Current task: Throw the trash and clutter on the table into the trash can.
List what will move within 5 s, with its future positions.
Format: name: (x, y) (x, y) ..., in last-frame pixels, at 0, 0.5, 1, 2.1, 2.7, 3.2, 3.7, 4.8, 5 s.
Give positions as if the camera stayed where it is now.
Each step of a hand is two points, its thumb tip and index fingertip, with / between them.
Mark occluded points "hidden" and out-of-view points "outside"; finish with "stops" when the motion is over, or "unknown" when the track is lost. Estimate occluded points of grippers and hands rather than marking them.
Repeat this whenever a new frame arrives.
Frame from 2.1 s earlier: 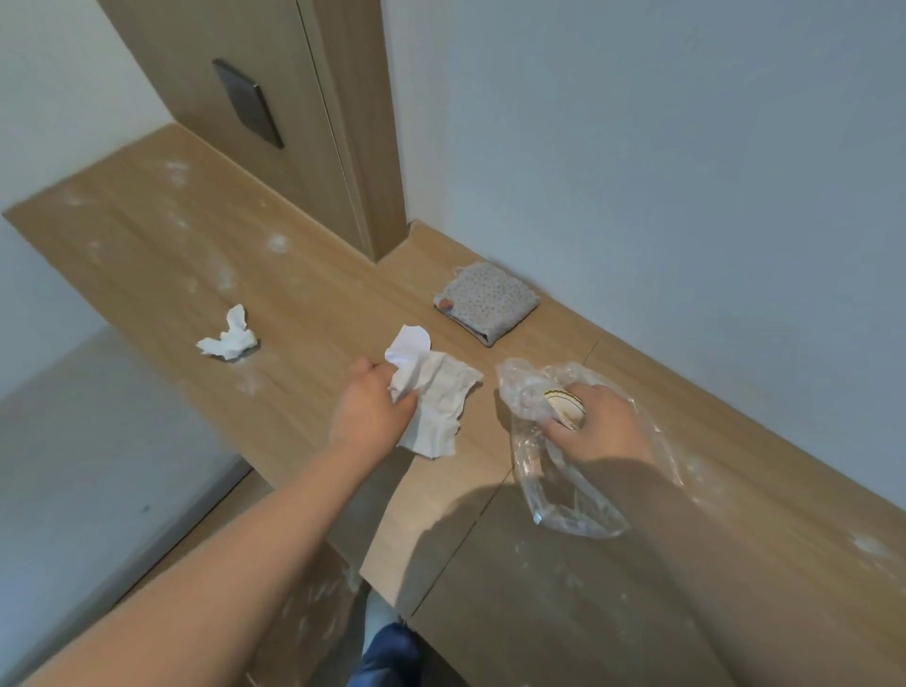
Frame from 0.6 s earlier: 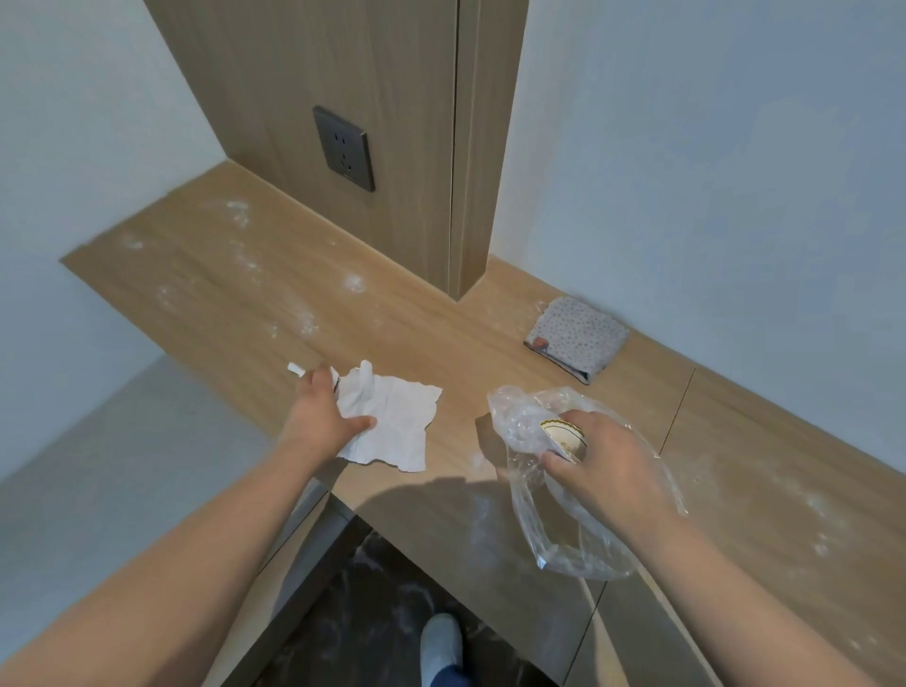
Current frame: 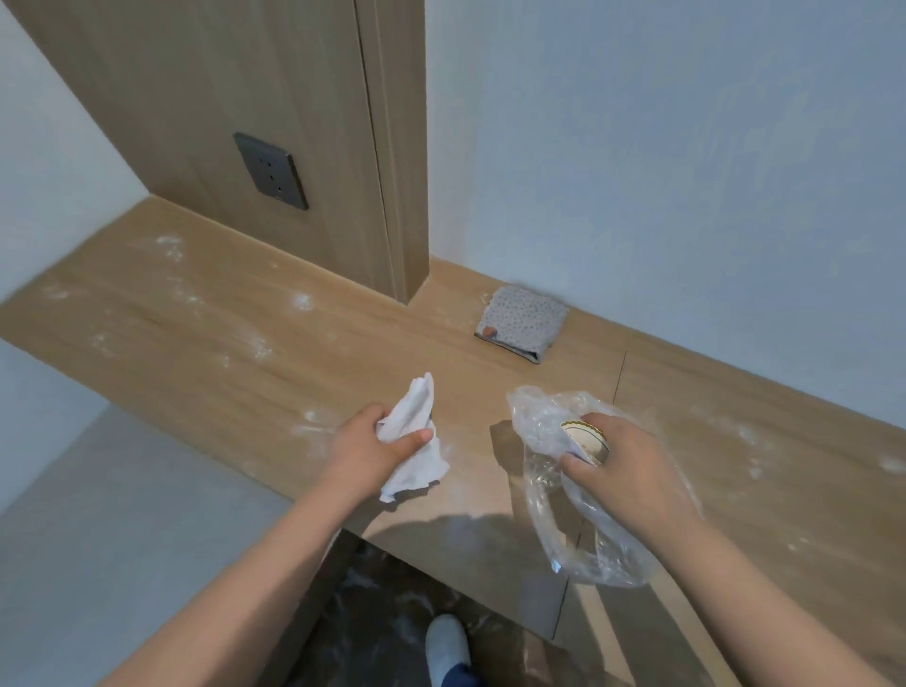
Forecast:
white paper tissue sheet: (412, 439) (733, 581) outside outside outside outside outside outside outside
clear plastic bag with paper cup: (580, 482) outside outside hidden hidden hidden hidden outside outside
left hand: (428, 429)/(402, 428) (759, 573)/(707, 542) outside outside outside outside outside outside outside
right hand: (559, 453)/(565, 443) outside outside unknown

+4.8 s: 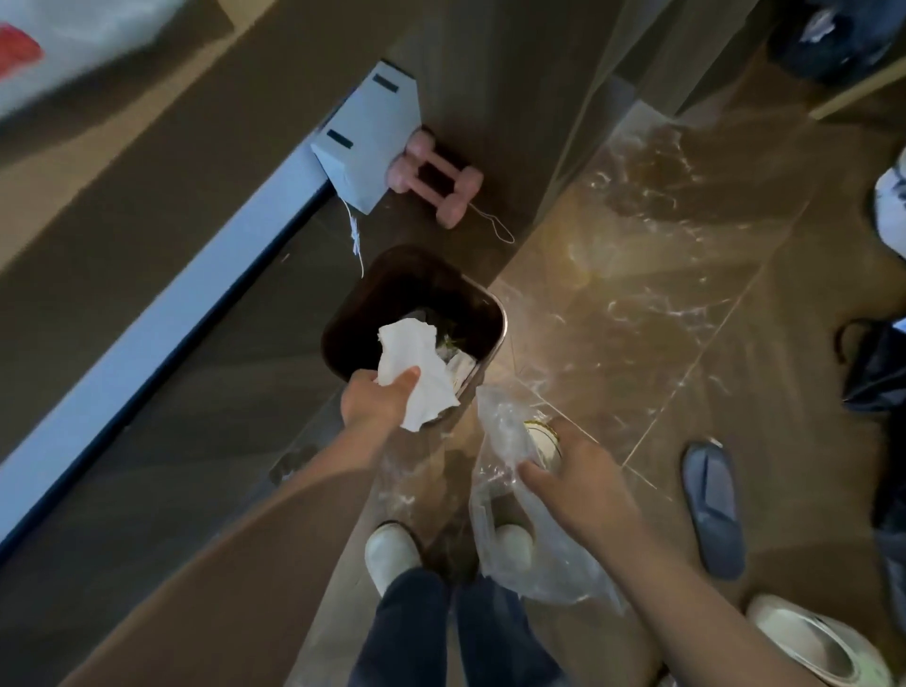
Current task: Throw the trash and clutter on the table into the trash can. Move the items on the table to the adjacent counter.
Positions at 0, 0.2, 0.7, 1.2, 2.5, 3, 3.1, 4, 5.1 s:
white paper tissue sheet: (416, 368) (403, 351) (392, 348) hidden hidden hidden hidden hidden hidden
clear plastic bag with paper cup: (527, 499) (521, 483) (490, 428) (415, 343) (381, 380) stops
white and blue tissue pack: (234, 341) (234, 341) (234, 341) (234, 341) (234, 341) (234, 341) (234, 341) (234, 341) (36, 366)
blue and white wet wipes pack: (71, 50) (71, 50) (71, 50) (71, 50) (71, 50) (71, 50) (71, 50) (71, 50) outside
left hand: (411, 365)/(384, 379) (428, 346)/(373, 353) (390, 413)/(384, 406) (357, 430)/(357, 424) outside/(186, 625) unknown
right hand: (522, 454)/(534, 421) (520, 445)/(529, 418) (490, 397)/(505, 375) (410, 348)/(423, 301) outside/(354, 552) unknown

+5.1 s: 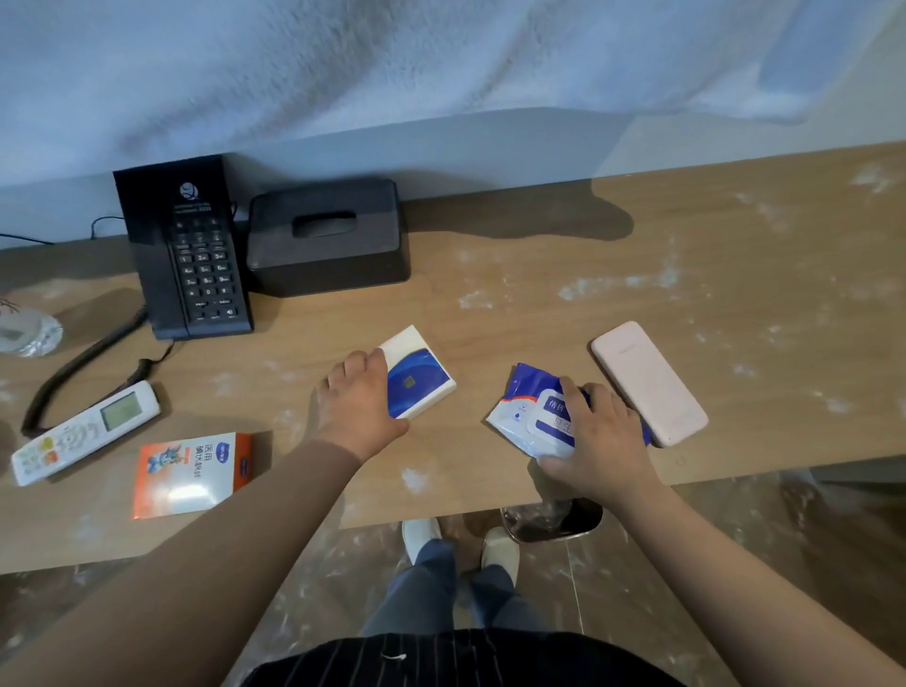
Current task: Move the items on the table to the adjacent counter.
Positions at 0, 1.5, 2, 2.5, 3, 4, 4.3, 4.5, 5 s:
white and blue tissue pack: (405, 375) outside hidden hidden hidden hidden hidden hidden hidden
blue and white wet wipes pack: (555, 416) outside hidden hidden hidden hidden hidden hidden hidden
left hand: (408, 419)/(378, 355) outside unknown
right hand: (538, 452)/(565, 377) outside unknown

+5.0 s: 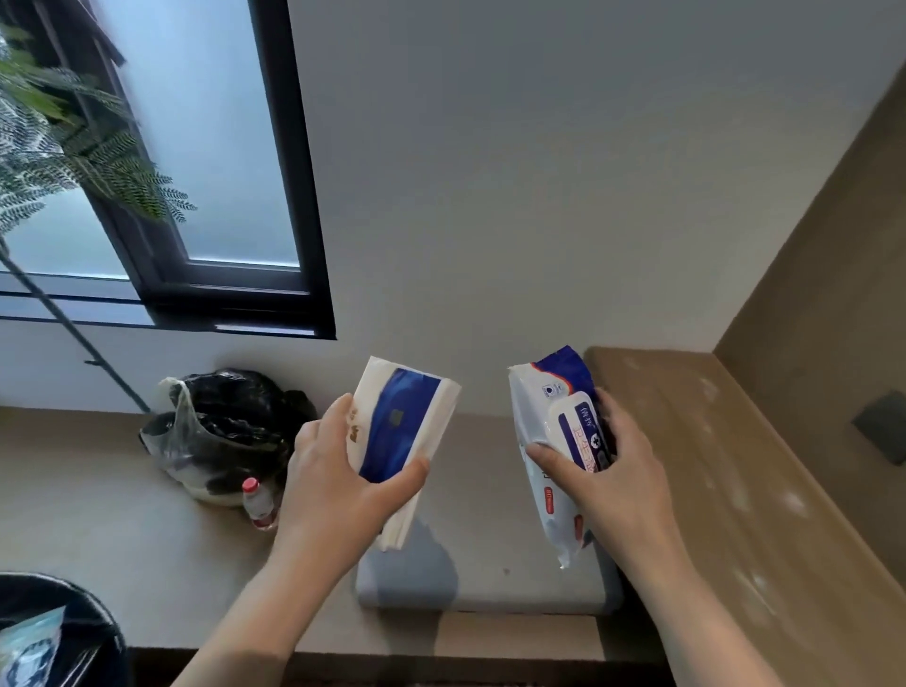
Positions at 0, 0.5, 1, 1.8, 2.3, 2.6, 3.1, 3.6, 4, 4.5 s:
white and blue tissue pack: (399, 428) (397, 353) (408, 384) (411, 423) (408, 411) (406, 415) (406, 415) (406, 415) hidden hidden
blue and white wet wipes pack: (562, 445) (498, 379) (478, 394) (462, 444) (462, 421) (470, 424) (470, 424) (470, 424) (470, 424) hidden
left hand: (426, 461)/(360, 388) (412, 373)/(370, 337) (418, 396)/(394, 387) (413, 436)/(401, 422) (405, 426)/(401, 421) (410, 398)/(408, 391) (449, 346)/(455, 337) (576, 397)/(600, 382) (765, 615)/(821, 597) unknown
right hand: (533, 446)/(588, 383) (477, 373)/(503, 345) (463, 386)/(481, 373) (452, 438)/(467, 430) (454, 426)/(460, 421) (472, 409)/(476, 404) (508, 366)/(518, 352) (611, 464)/(640, 452) outside unknown

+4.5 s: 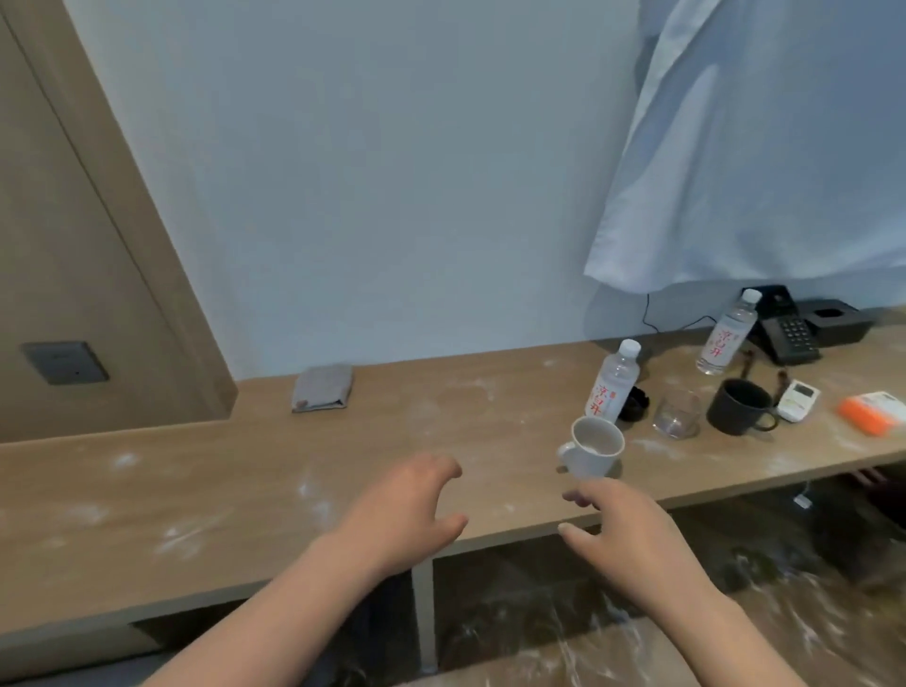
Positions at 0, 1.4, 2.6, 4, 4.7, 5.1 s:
light grey mug: (593, 446) (593, 446) (588, 442) outside outside outside
water bottle with white cap: (613, 384) (613, 384) (630, 376) (299, 610) outside outside
left hand: (472, 502)/(469, 454) (564, 417)/(549, 415) (570, 445)/(572, 458) outside outside outside
right hand: (554, 524)/(555, 484) (625, 387)/(628, 370) (625, 362)/(631, 356) (257, 601)/(271, 570) outside outside

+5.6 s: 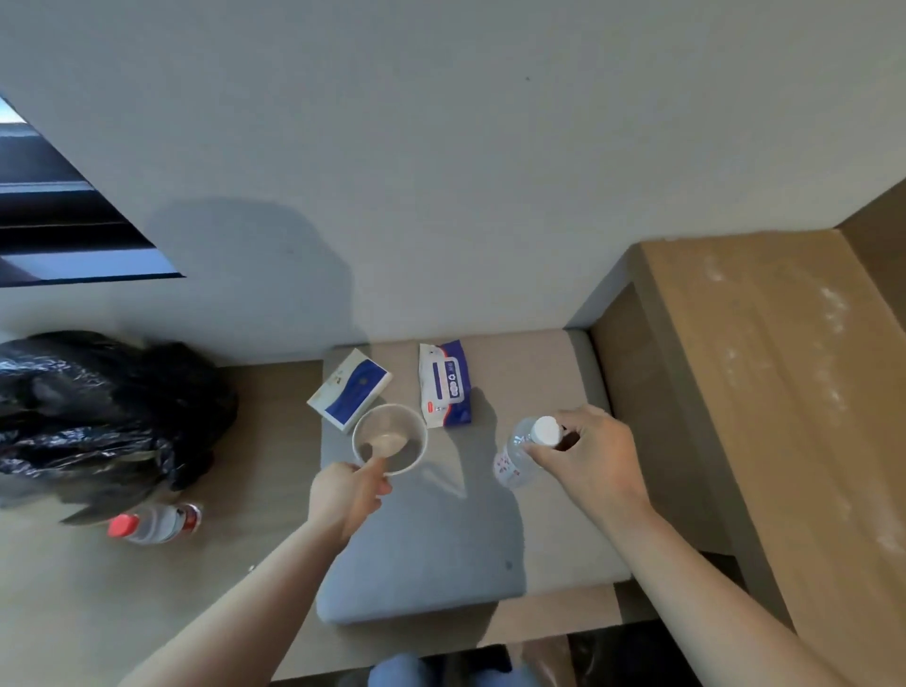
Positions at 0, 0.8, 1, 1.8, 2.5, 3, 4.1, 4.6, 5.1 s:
light grey mug: (389, 439) (399, 393) (395, 398) (400, 394) (400, 394) hidden hidden hidden hidden
water bottle with white cap: (525, 450) (489, 359) (489, 356) (495, 364) (495, 364) hidden hidden hidden hidden
left hand: (375, 459)/(388, 481) (387, 417)/(397, 418) (387, 418)/(394, 420) (425, 441)/(421, 421) outside unknown
right hand: (525, 446)/(532, 433) (499, 358)/(499, 351) (497, 354)/(499, 340) (541, 444)/(550, 413) outside unknown

